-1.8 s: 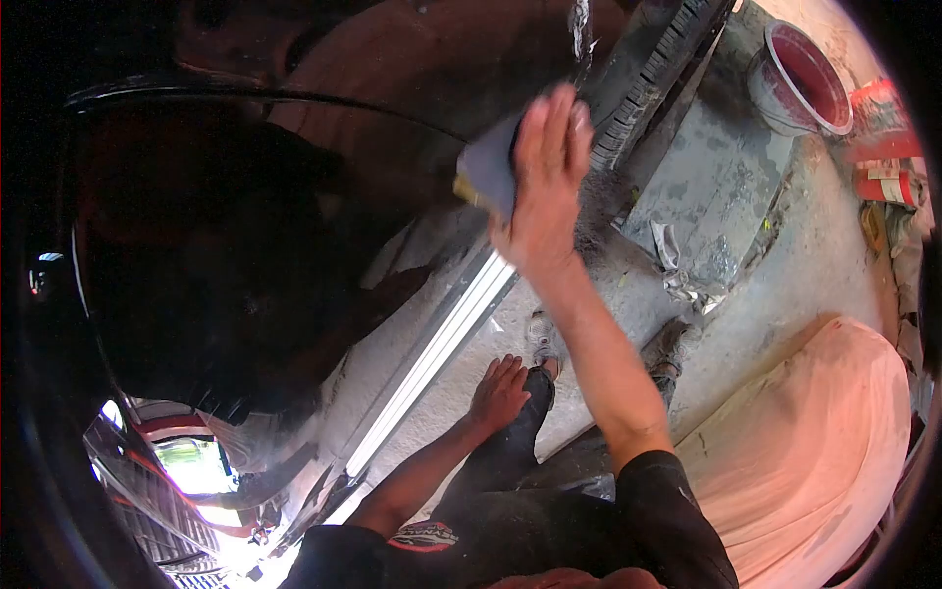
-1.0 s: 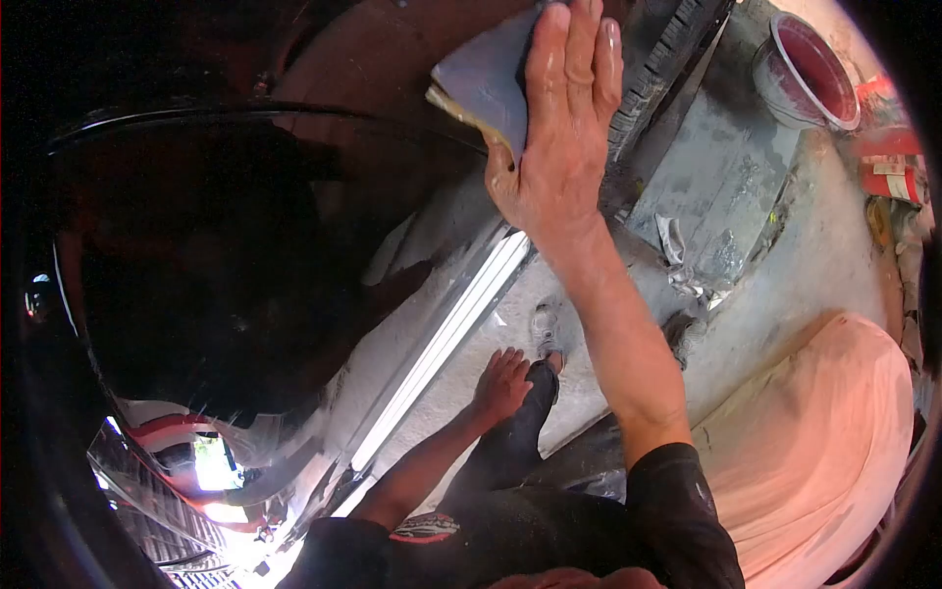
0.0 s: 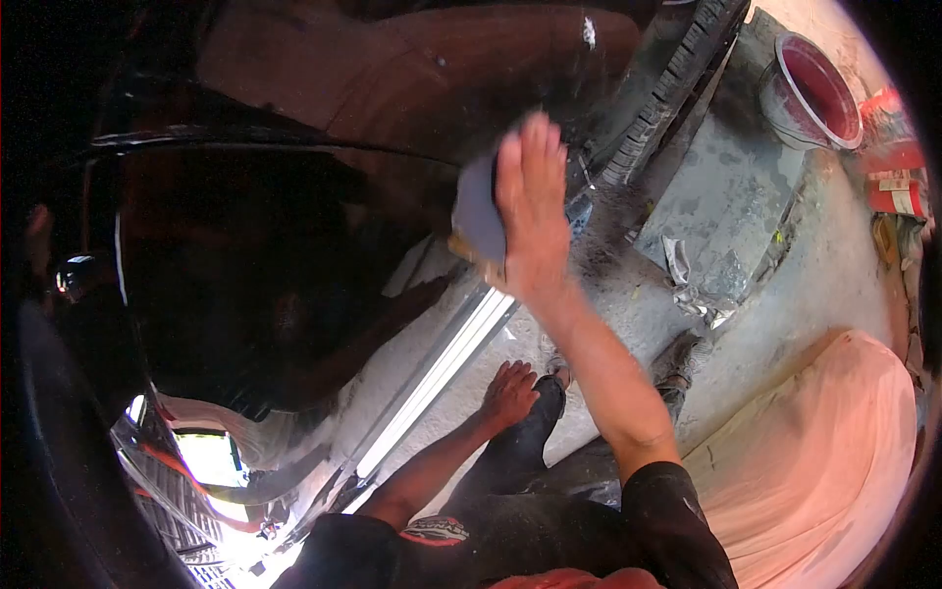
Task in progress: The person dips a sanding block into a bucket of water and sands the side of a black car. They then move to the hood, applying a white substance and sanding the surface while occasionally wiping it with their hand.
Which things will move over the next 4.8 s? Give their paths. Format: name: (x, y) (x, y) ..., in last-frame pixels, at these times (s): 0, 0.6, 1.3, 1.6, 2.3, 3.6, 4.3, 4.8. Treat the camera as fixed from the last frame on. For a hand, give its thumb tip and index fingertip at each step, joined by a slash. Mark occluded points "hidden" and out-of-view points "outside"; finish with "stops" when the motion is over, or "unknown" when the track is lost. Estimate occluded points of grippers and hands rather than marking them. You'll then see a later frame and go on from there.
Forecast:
grey sandpaper sheet: (480, 206) (493, 222) (479, 235) (492, 199) (495, 205) (517, 94) (490, 196) (668, 186)
right hand: (467, 214)/(507, 137) (472, 235)/(523, 157) (479, 234)/(515, 165) (472, 210)/(524, 129) (475, 214)/(526, 135) (475, 179)/(533, 95) (462, 215)/(514, 128) (598, 197)/(634, 139)

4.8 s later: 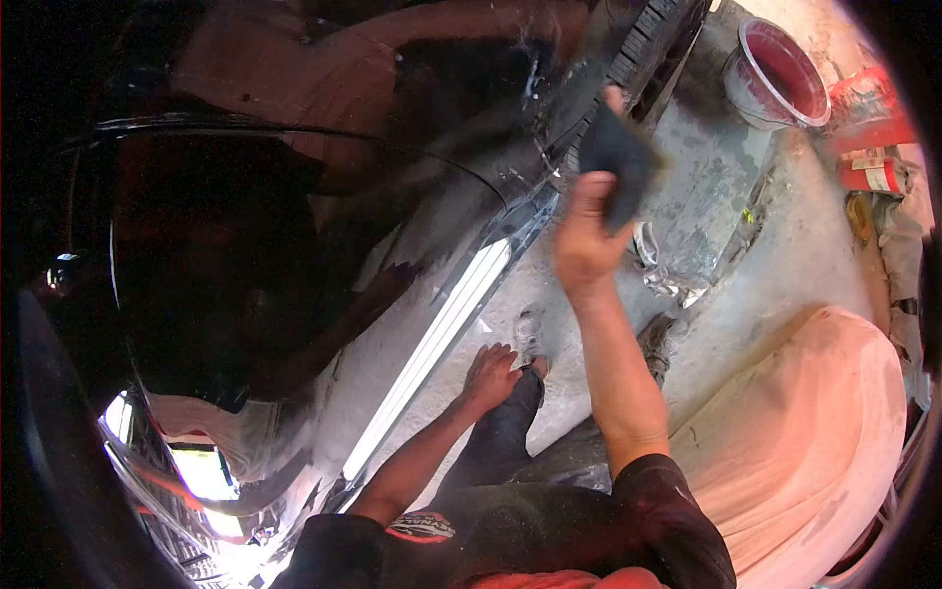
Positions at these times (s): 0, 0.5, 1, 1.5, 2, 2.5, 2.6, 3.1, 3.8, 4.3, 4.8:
grey sandpaper sheet: (618, 159) (451, 197) (468, 90) (451, 187) (501, 167) (658, 132) (665, 186) (654, 279) (658, 280) (596, 308) (615, 271)
left hand: (517, 375)/(512, 356) (508, 381)/(503, 362) (512, 384)/(507, 364) (503, 382)/(498, 364) (511, 383)/(506, 364) (539, 350)/(537, 316) (528, 315)/(522, 269) (530, 144)/(498, 32) (543, 160)/(528, 67) (585, 309)/(589, 279) (608, 274)/(607, 273)
right hand: (550, 174)/(582, 117) (442, 198)/(483, 124) (471, 138)/(509, 54) (459, 187)/(485, 112) (478, 195)/(516, 131) (639, 152)/(635, 131) (657, 199)/(642, 190) (652, 285)/(649, 268) (651, 293)/(649, 283) (598, 321)/(593, 308) (782, 124)/(799, 102)

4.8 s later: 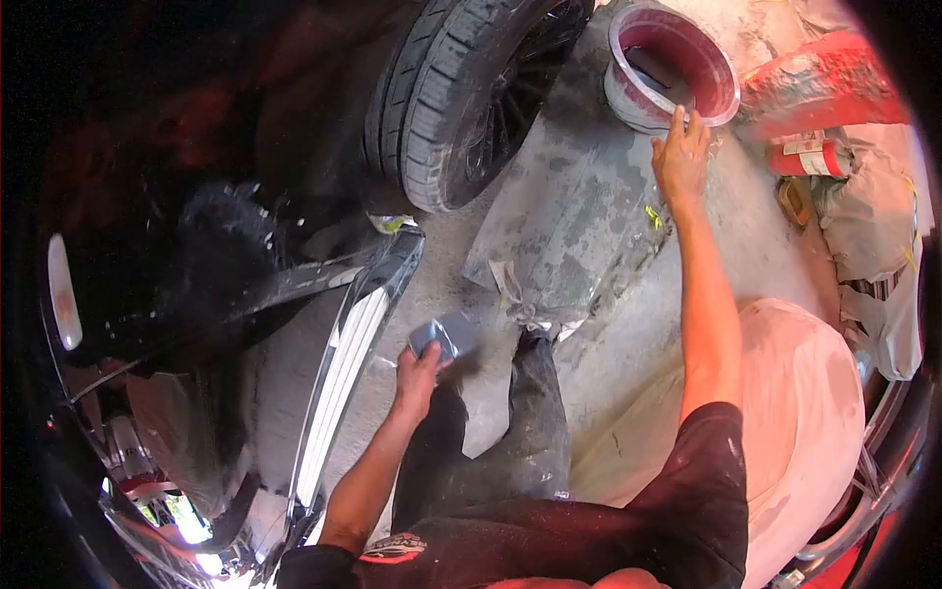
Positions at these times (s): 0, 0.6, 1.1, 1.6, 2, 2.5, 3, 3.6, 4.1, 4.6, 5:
grey sandpaper sheet: (446, 336) (501, 300) (517, 281) (507, 276) (542, 221) hidden hidden (570, 176) hidden hidden hidden
red plastic bucket: (671, 69) (641, 127) (594, 199) stops
yellow-backed grey sandpaper: hidden hidden hidden hidden (598, 196) (613, 200) (579, 197) (580, 233) (579, 209) (559, 210) (514, 213)
dark sanding block: hidden hidden hidden hidden (623, 162) (636, 175) (617, 213) (622, 213) (635, 183) (583, 199) hidden
left hand: (434, 342)/(441, 336) (488, 309)/(489, 296) (495, 287)/(505, 271) (490, 282)/(496, 268) (524, 233)/(530, 213) (585, 210)/(568, 151) (562, 188)/(572, 172) (534, 214)/(569, 199) (553, 194)/(550, 184) (547, 198)/(543, 186) (505, 221)/(503, 209)
right hand: (656, 137)/(678, 106) (619, 195)/(624, 192) (581, 231)/(594, 228) (585, 193)/(588, 185) (612, 192)/(610, 173) (623, 208)/(620, 176) (596, 229)/(606, 185) (605, 220)/(604, 201) (615, 191)/(617, 173) (582, 209)/(584, 182) (596, 220)/(602, 212)

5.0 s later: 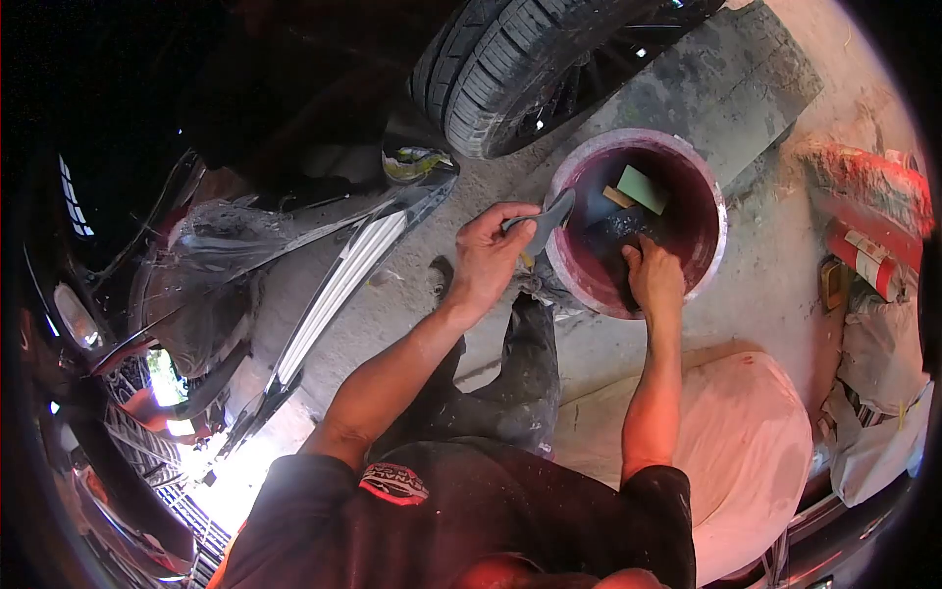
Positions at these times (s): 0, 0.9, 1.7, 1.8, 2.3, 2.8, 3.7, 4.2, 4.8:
yellow-backed grey sandpaper: (545, 224) (569, 255) (530, 303) (528, 315) (485, 329) (358, 379) (351, 338) (245, 271) (206, 248)
tan sanding block: (618, 197) (602, 242) (553, 313) (552, 326) hidden hidden hidden hidden hidden
left hand: (533, 229)/(535, 214) (548, 234)/(556, 213) (532, 323)/(542, 280) (534, 333)/(540, 287) (479, 320)/(468, 282) (344, 377)/(354, 360) (297, 294)/(257, 257) (354, 336)/(344, 307) (367, 356)/(362, 329)
right hand: (628, 247)/(638, 239) (611, 241)/(617, 209) (561, 311)/(577, 262) (561, 327)/(593, 275) (465, 373)/(486, 321) (365, 379)/(364, 359) (339, 345)/(354, 319) (253, 274)/(238, 280) (220, 248)/(198, 256)

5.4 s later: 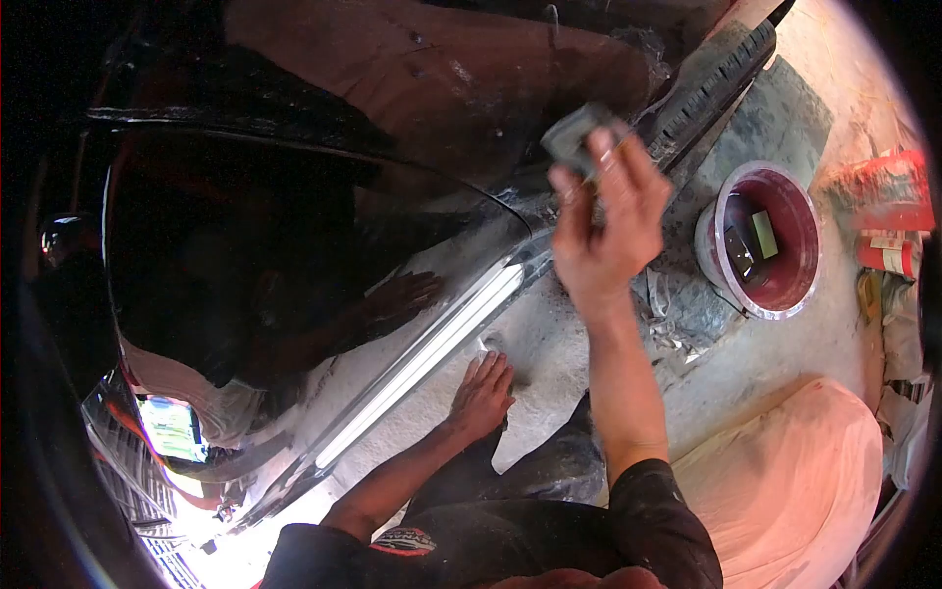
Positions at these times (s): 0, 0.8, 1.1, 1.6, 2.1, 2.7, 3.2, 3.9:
yellow-backed grey sandpaper: (581, 141) (599, 104) (591, 127) (662, 69) (608, 230) (615, 198) (598, 138) (620, 115)
left hand: (510, 399)/(509, 368) (509, 397)/(508, 369) (525, 395)/(525, 364) (541, 394)/(547, 363) (593, 220)/(604, 122) (537, 280)/(547, 210) (519, 371)/(517, 331) (536, 386)/(540, 352)
right hand: (566, 158)/(603, 121) (589, 138)/(619, 101) (576, 149)/(616, 111) (640, 101)/(679, 69) (597, 239)/(620, 216) (587, 217)/(622, 191) (566, 170)/(597, 144) (583, 155)/(619, 124)

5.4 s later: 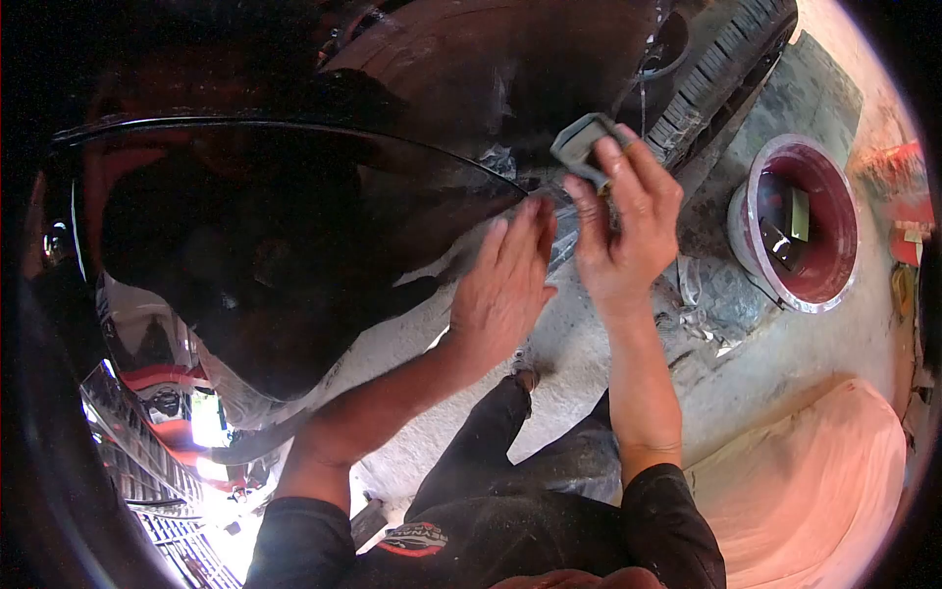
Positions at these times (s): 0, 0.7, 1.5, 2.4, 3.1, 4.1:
yellow-backed grey sandpaper: (590, 149) (572, 58) (561, 129) (698, 225) (777, 318) (826, 352)
left hand: (547, 289)/(543, 219) (550, 348)/(548, 293) (553, 366)/(554, 316) (600, 175)/(592, 58) (706, 284)/(720, 245) (802, 250)/(799, 242)
right hand: (571, 184)/(596, 145) (545, 116)/(567, 65) (550, 142)/(586, 100) (686, 236)/(701, 218) (789, 316)/(782, 296) (840, 351)/(826, 330)

